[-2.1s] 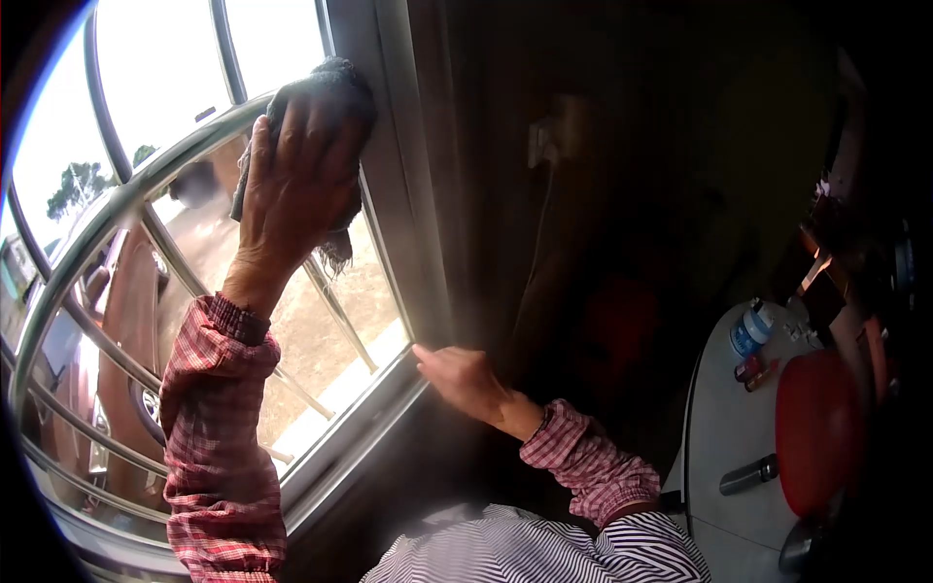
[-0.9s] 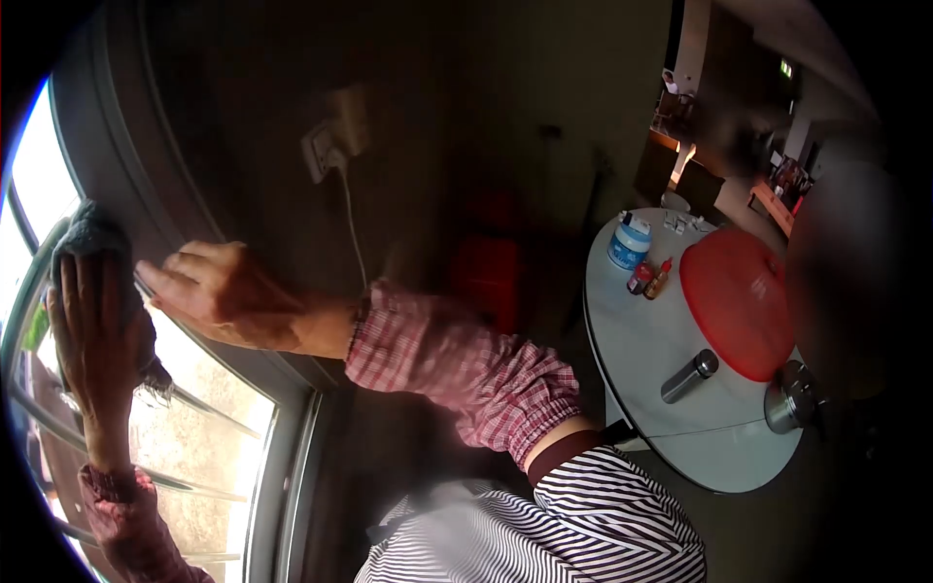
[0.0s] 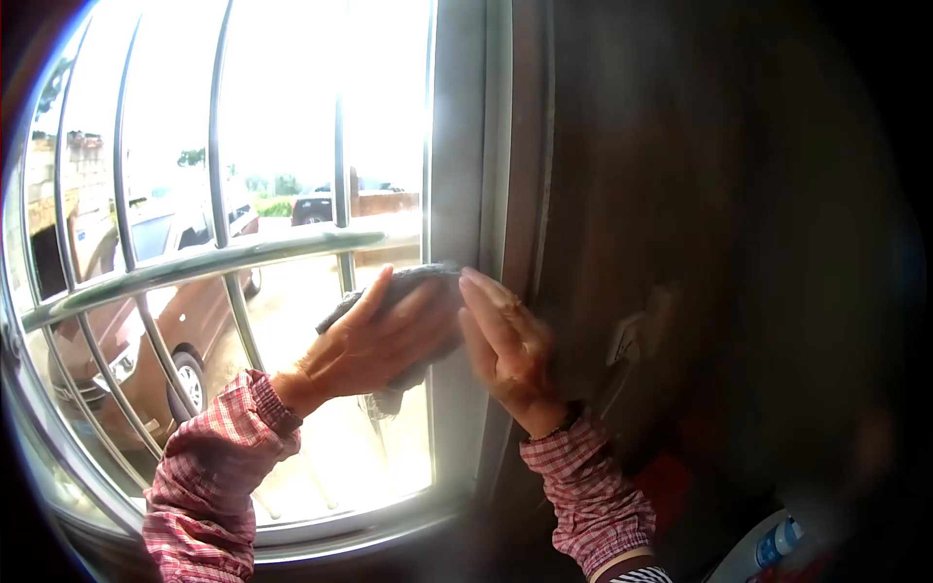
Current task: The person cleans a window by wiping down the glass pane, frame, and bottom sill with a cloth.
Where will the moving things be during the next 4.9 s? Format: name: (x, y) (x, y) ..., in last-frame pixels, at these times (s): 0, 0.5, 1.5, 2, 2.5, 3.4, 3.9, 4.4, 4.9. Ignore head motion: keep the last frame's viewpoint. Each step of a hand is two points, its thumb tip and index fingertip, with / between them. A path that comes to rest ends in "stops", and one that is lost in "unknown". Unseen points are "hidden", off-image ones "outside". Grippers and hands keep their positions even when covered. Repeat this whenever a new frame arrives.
gray-blue cleaning cloth: (408, 313) (438, 21) hidden hidden (394, 170) (437, 407) (446, 318) (459, 420) (451, 342)
left hand: (415, 341)/(447, 316) (456, 3)/outside outside outside (377, 29)/outside (441, 440)/(468, 417) (460, 360)/(477, 342) (469, 452)/(480, 430) (466, 385)/(470, 367)
right hand: (458, 311)/(463, 278) (450, 339)/(455, 296) (441, 346)/(441, 320) (487, 296)/(488, 260) (495, 280)/(484, 240) (488, 347)/(488, 323) (552, 530)/(556, 516) (532, 510)/(528, 496) (525, 526)/(528, 511)

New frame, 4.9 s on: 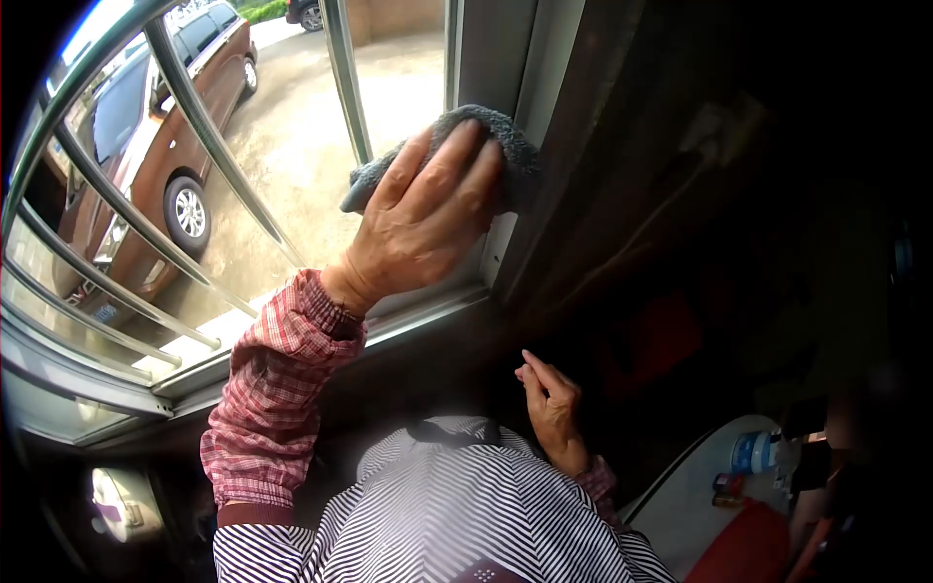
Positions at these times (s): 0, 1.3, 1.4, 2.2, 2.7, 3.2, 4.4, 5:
gray-blue cleaning cloth: (459, 153) (281, 329) (351, 310) (373, 338) (383, 304) (436, 294) (355, 369) (330, 383)
left hand: (476, 212)/(483, 188) (271, 349)/(276, 337) (336, 333)/(340, 321) (365, 344)/(363, 340) (398, 311)/(394, 290) (458, 309)/(453, 305) (336, 358)/(339, 336) (329, 417)/(322, 364)
right hand: (521, 371)/(525, 354) (522, 369)/(523, 353) (521, 367)/(518, 350) (531, 373)/(531, 359) (503, 366)/(500, 352) (510, 374)/(509, 360) (360, 419)/(346, 356) (331, 392)/(326, 351)

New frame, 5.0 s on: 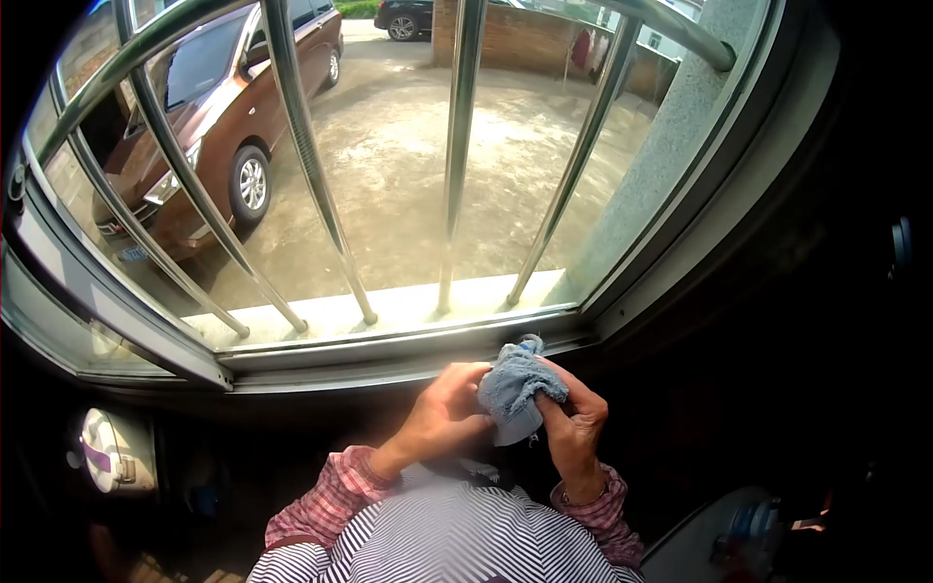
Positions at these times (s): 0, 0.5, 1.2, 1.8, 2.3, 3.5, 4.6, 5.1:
gray-blue cleaning cloth: (515, 388) (510, 401) (514, 398) (617, 330) (402, 368) (300, 371) (268, 388) (297, 412)
left hand: (490, 421)/(492, 370) (466, 417)/(477, 394) (512, 409)/(511, 395) (420, 375)/(419, 366) (284, 380)/(288, 373) (228, 399)/(227, 398) (241, 413)/(240, 411) (222, 410)/(218, 406)
right hand: (530, 394)/(535, 357) (551, 391)/(549, 367) (523, 410)/(532, 359) (612, 343)/(632, 317) (401, 382)/(405, 349) (309, 388)/(301, 355) (287, 397)/(263, 371) (321, 418)/(296, 383)

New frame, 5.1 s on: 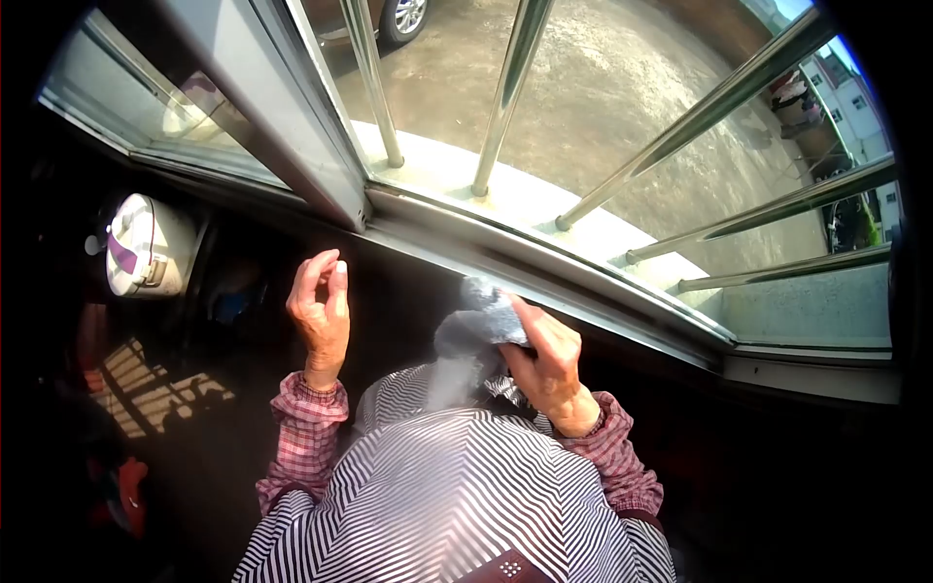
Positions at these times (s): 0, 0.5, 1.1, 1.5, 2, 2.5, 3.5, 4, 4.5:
gray-blue cleaning cloth: (478, 324) (635, 343) (354, 231) (495, 329) (380, 223) (589, 314) hidden (813, 360) hidden
left hand: (339, 262)/(335, 253) (376, 273)/(376, 268) (327, 321)/(327, 317) (340, 285)/(340, 279) (351, 295)/(352, 288) (459, 273)/(462, 263) (600, 179)/(631, 142) (708, 140)/(752, 58) (679, 136)/(726, 64)
right hand: (501, 340)/(507, 291) (639, 345)/(655, 323) (364, 259)/(360, 214) (522, 333)/(510, 293) (373, 257)/(353, 220) (592, 332)/(595, 304) unknown

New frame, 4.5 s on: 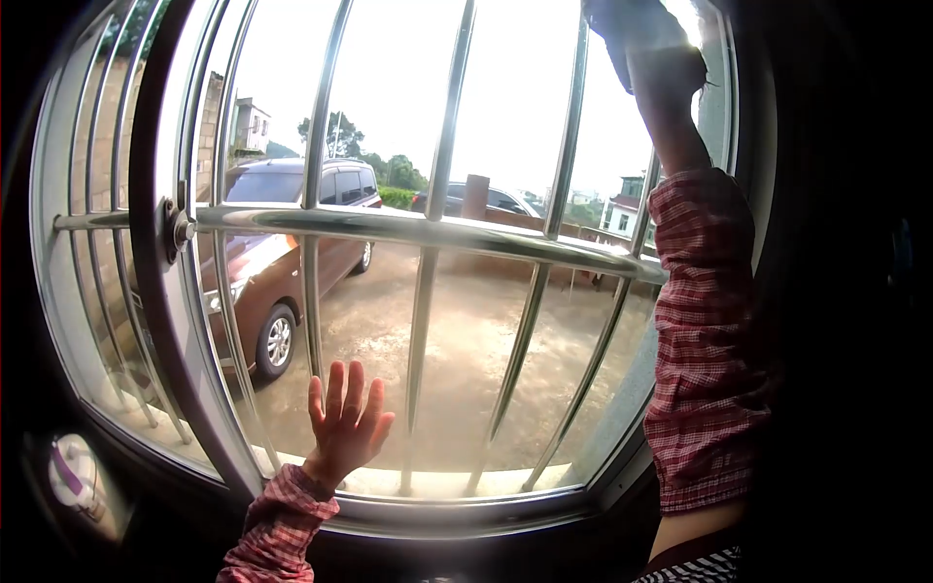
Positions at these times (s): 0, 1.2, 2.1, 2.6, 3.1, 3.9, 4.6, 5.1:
gray-blue cleaning cloth: (634, 32) (532, 448) (630, 419) (627, 429) (591, 477) (636, 444) (501, 521) (584, 502)
right hand: (627, 31)/(639, 16) (546, 456)/(535, 442) (637, 431)/(649, 403) (647, 425)/(667, 402) (599, 485)/(609, 463) (639, 454)/(656, 432) (508, 531)/(519, 507) (588, 512)/(593, 495)

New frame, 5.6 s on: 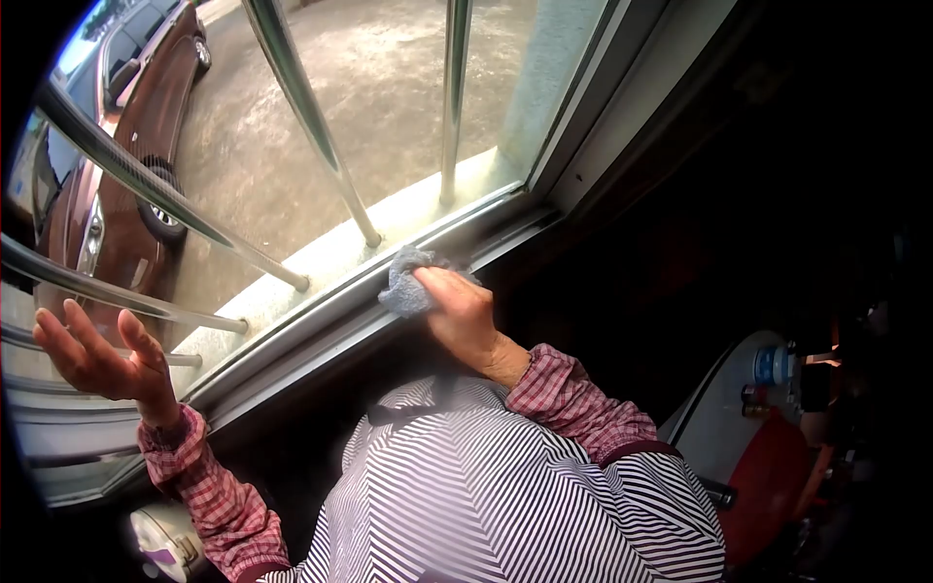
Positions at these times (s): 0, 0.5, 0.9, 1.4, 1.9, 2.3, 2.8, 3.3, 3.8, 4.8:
gray-blue cleaning cloth: (414, 283) (526, 216) (512, 225) (354, 327) (559, 211) (375, 314) (245, 400) (406, 370) (449, 363) (350, 330)
left hand: (120, 311)/(70, 292) (124, 310)/(71, 290) (127, 308)/(74, 294) (125, 307)/(70, 289) (130, 311)/(74, 292) (134, 317)/(78, 295) (135, 324)/(81, 307) (247, 393)/(239, 384) (342, 359)/(330, 351) (296, 425)/(291, 432)
right hand: (433, 298)/(420, 269) (545, 222)/(553, 192) (516, 239)/(517, 213) (370, 341)/(354, 310) (567, 219)/(573, 195) (393, 324)/(371, 300) (267, 409)/(243, 389) (416, 366)/(408, 355) (455, 356)/(449, 348) (376, 335)/(343, 315)

